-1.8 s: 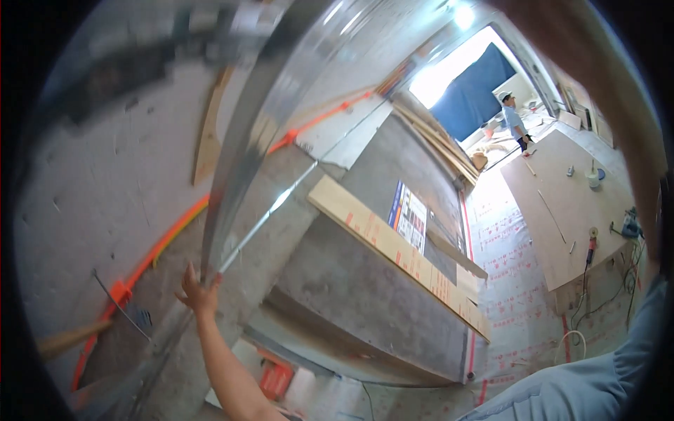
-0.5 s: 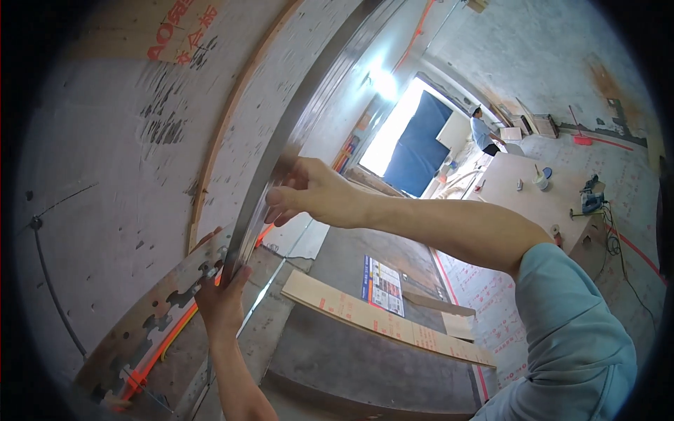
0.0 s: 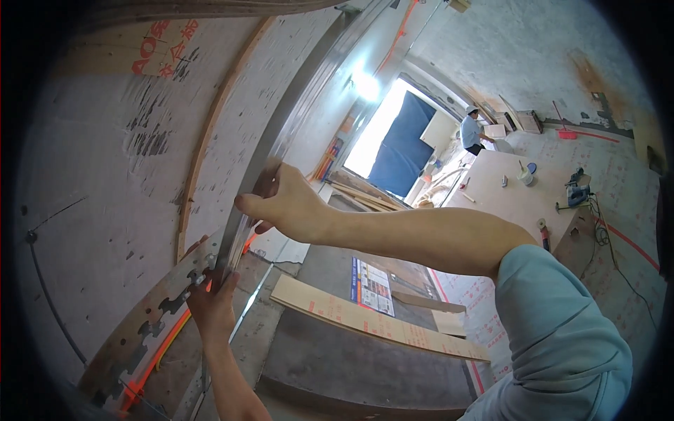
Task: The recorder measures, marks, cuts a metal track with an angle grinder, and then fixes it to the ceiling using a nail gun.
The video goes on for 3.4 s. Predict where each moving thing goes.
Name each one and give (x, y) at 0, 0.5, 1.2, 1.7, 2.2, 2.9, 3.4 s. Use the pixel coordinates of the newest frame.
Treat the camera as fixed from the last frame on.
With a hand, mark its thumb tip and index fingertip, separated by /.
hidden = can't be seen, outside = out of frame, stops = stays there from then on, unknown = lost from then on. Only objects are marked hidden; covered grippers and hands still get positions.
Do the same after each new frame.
long silver metal track: (263, 168) (254, 177) (250, 164) (246, 152) (260, 131) (250, 135) (314, 217)
left hand: (234, 273)/(210, 249) (240, 269)/(213, 244) (227, 273)/(211, 262) (227, 261)/(202, 251) (223, 272)/(208, 267) (220, 273)/(197, 266) (203, 358)/(185, 354)
right hand: (235, 199)/(241, 189) (236, 194)/(245, 181) (233, 237)/(224, 212) (234, 256)/(227, 234) (269, 159)/(267, 132) (286, 88)/(274, 84) (410, 190)/(400, 194)

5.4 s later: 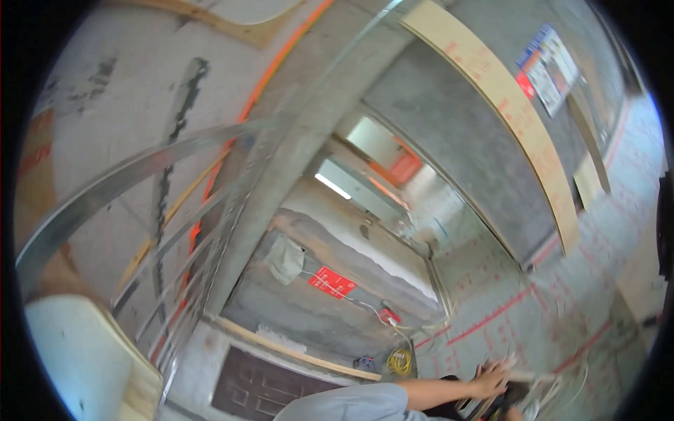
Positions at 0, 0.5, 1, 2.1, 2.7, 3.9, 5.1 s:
long silver metal track: (142, 166) (142, 166) (142, 166) (47, 128) hidden hidden hidden
left hand: (481, 382)/(485, 359) (487, 398)/(496, 378) (495, 378)/(501, 358) (48, 162)/(54, 181) unknown
right hand: (488, 404)/(493, 397) (487, 407)/(487, 394) (529, 381)/(526, 366) unknown

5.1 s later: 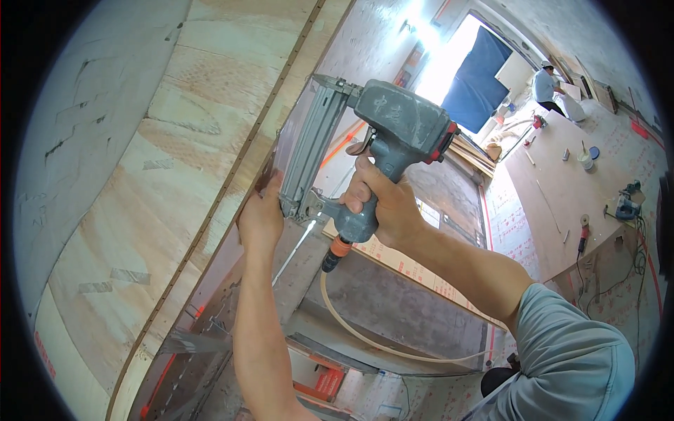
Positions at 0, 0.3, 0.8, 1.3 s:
grey pneumatic nail gun with hose: (371, 145) (378, 153) (363, 158) (364, 159)
right hand: (358, 158)/(349, 152) (363, 163)/(351, 153) (350, 170)/(340, 167) (350, 172)/(339, 167)

